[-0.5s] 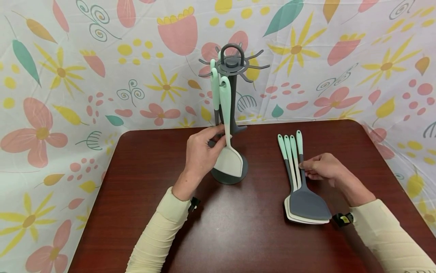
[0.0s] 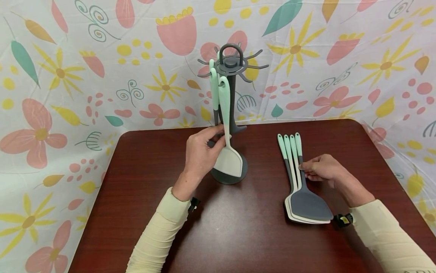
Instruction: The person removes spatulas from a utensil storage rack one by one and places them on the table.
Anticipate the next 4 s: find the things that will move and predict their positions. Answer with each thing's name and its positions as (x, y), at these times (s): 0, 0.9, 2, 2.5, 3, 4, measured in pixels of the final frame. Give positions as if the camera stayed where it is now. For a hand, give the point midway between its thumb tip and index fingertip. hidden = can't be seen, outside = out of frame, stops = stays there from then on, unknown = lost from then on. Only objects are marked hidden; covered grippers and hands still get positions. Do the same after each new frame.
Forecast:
gray spatula with mint handle: (304, 185) (303, 186) (303, 186) (298, 146) stops
right hand: (307, 167) (307, 169) (311, 169) (314, 165) (308, 156) (288, 147)

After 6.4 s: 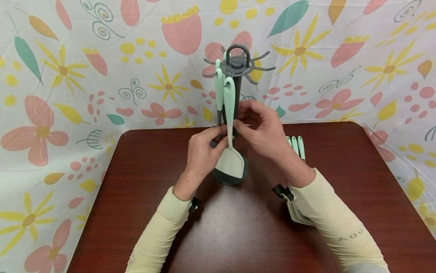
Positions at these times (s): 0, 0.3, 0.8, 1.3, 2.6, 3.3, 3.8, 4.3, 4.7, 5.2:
white spatula with mint handle: (230, 136) (230, 136) (231, 137) (228, 137) (229, 137) (229, 137) (228, 138) (227, 140) (224, 142) (212, 143)
left hand: (238, 133) (238, 133) (238, 133) (233, 134) (235, 138) (236, 140) (237, 141) (235, 144) (232, 145) (221, 146)

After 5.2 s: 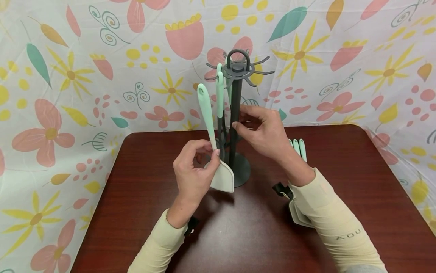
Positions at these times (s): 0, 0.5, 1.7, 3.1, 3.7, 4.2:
white spatula with mint handle: (213, 144) (205, 146) (197, 152) (197, 167) (197, 169) (197, 171)
left hand: (222, 147) (214, 148) (203, 152) (203, 162) stops

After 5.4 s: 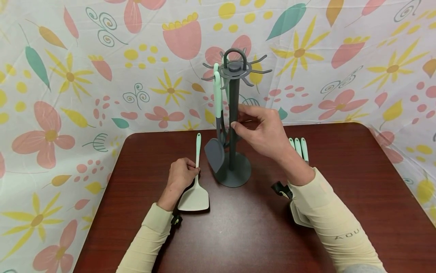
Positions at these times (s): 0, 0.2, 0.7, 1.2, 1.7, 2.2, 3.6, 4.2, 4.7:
left hand: (206, 169) (205, 167) (202, 164) (203, 150) (214, 142) (222, 133) (227, 135) (225, 135) (222, 136)

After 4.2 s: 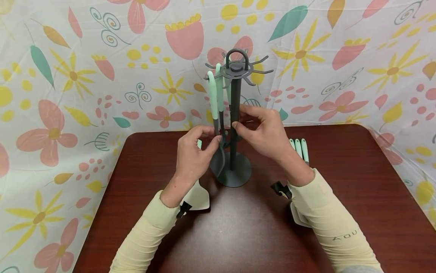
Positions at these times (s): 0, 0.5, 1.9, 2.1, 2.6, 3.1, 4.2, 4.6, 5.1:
gray spatula with mint handle: (216, 129) (213, 129) (195, 132) (193, 132) (190, 136) (187, 142) (189, 163) (190, 165) (190, 169)
left hand: (226, 135) (224, 136) (206, 138) (204, 138) (200, 140) (197, 144) (197, 157) (198, 160) (199, 164)

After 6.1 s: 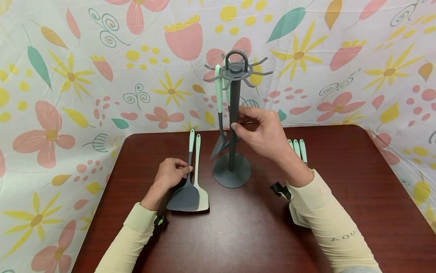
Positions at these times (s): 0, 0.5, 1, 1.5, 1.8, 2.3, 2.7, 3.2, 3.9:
left hand: (197, 167) (198, 169) (198, 170) (197, 171) (197, 171) (197, 170) (196, 167) (199, 160) (207, 148)

